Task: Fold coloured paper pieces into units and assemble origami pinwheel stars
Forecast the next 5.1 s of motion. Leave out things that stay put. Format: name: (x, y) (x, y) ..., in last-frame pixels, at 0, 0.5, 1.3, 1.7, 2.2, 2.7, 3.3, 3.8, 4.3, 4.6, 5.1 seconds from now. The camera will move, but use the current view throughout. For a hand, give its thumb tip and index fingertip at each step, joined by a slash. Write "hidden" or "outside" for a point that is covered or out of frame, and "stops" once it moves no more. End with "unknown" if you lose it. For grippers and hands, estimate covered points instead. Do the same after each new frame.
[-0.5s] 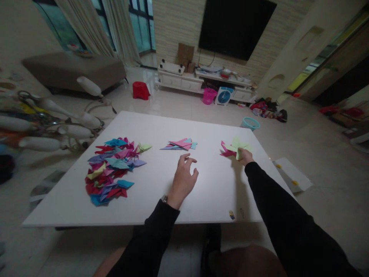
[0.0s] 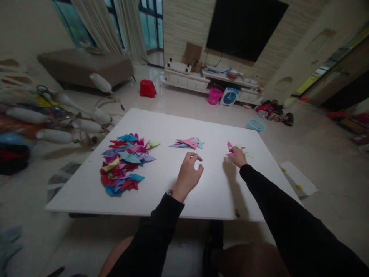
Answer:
light green paper crane: (151, 145) (151, 145) (151, 145) (151, 145) (152, 146) (168, 147) (205, 166) (212, 159) (211, 160) (211, 163) (211, 166)
left hand: (200, 165)/(204, 162) (191, 163)/(193, 160) (175, 156)/(176, 155) (175, 157)/(176, 155) (176, 156)/(177, 155) (171, 154)/(173, 153) (193, 163)/(195, 162) (215, 164)/(208, 160) (214, 166)/(210, 156) (214, 169)/(214, 160) (215, 173)/(214, 166)

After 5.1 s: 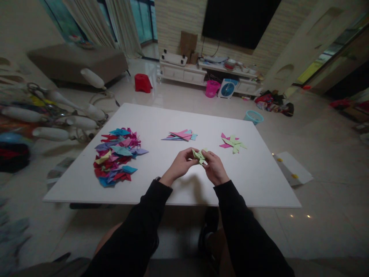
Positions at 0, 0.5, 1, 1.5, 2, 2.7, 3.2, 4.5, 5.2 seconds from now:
light green paper crane: (199, 156) (201, 158) (200, 158) (201, 156) (202, 156) (201, 155) (202, 155) (193, 153) (194, 161)
left hand: (200, 161)/(200, 154) (202, 162)/(201, 156) (202, 162)/(200, 156) (202, 162)/(200, 156) (201, 163)/(199, 156) (201, 163)/(198, 157) (199, 163)/(198, 156) (192, 160)/(192, 153) (186, 156)/(182, 151)
right hand: (202, 151)/(206, 157) (201, 153)/(206, 157) (200, 154)/(205, 158) (206, 149)/(204, 154) (201, 153)/(203, 152) (205, 153)/(205, 151) (208, 152)/(209, 149) (198, 158)/(199, 155) (198, 161)/(197, 161)

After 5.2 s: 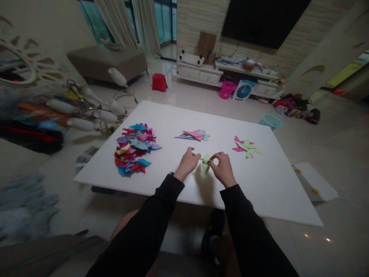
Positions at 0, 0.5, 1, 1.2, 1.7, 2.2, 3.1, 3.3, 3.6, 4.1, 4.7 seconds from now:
light green paper crane: (206, 162) (198, 170) (192, 172) stops
lavender paper crane: (154, 147) (154, 147) (154, 147) (154, 147) (167, 143) (204, 158) (202, 160) stops
left hand: (199, 156)/(195, 150) (197, 154)/(194, 147) (170, 148)/(165, 144) unknown
right hand: (211, 161)/(210, 161) (202, 166)/(201, 168) (197, 166)/(196, 162) (200, 166)/(199, 164) (208, 163)/(206, 162) (210, 163)/(210, 162) (208, 158)/(206, 158) (209, 159)/(207, 159) stops

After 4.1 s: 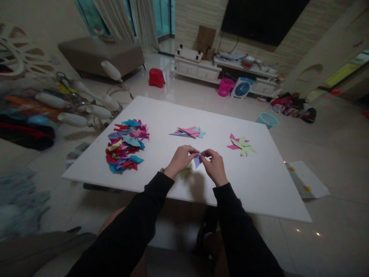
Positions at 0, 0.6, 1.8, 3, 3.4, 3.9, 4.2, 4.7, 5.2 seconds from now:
lavender paper crane: (198, 158) (198, 159) (200, 153) (200, 154) (197, 156) (199, 158) (198, 155) (198, 151) (198, 148)
left hand: (199, 154)/(201, 154) (198, 156)/(200, 154) (199, 153)/(197, 155) (196, 152)/(194, 146) (193, 156)/(198, 151) (197, 159)/(197, 158) (195, 155)/(195, 154) (196, 154)/(195, 151) (196, 152)/(195, 149)
right hand: (201, 155)/(201, 156) (202, 155)/(201, 158) (206, 156)/(203, 155) (206, 153)/(207, 151) (202, 156)/(202, 152) stops

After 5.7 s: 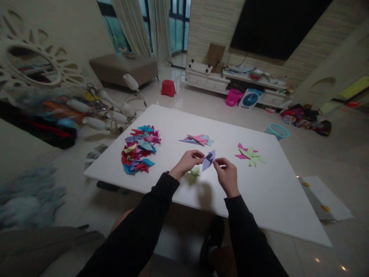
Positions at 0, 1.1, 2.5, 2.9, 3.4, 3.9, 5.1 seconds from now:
lavender paper crane: (209, 158) (199, 172) stops
light blue folded paper figure: (145, 145) (145, 145) (145, 145) (163, 131) (198, 157) (203, 158) (204, 156)
left hand: (205, 160)/(204, 157) (190, 156)/(193, 154) (165, 143)/(143, 134) (177, 146)/(168, 131) (194, 152)/(193, 148) (201, 155)/(192, 153) (206, 155)/(197, 154)
right hand: (215, 161)/(213, 162) (205, 175)/(203, 172) (206, 171)/(205, 173) (205, 170)/(205, 172) (209, 161)/(208, 158) (205, 164)/(208, 157) (206, 161)/(209, 157)

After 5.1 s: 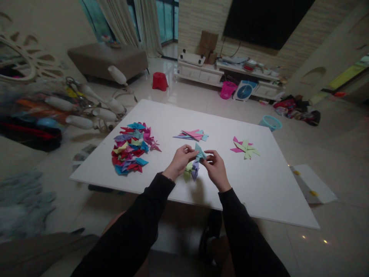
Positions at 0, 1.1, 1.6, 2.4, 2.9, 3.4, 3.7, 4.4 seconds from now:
left hand: (201, 152)/(191, 151) (204, 158)/(204, 156) (204, 155)/(204, 155) (201, 156)/(200, 152) (202, 156)/(202, 152) (201, 154)/(200, 151) (203, 155)/(200, 152) (204, 156)/(196, 148)
right hand: (200, 158)/(204, 153) (203, 157)/(204, 158) (204, 155)/(205, 154) (206, 153)/(206, 157) (205, 155)/(205, 159) (208, 153)/(204, 158) (208, 154)/(205, 157) (206, 155)/(206, 157)

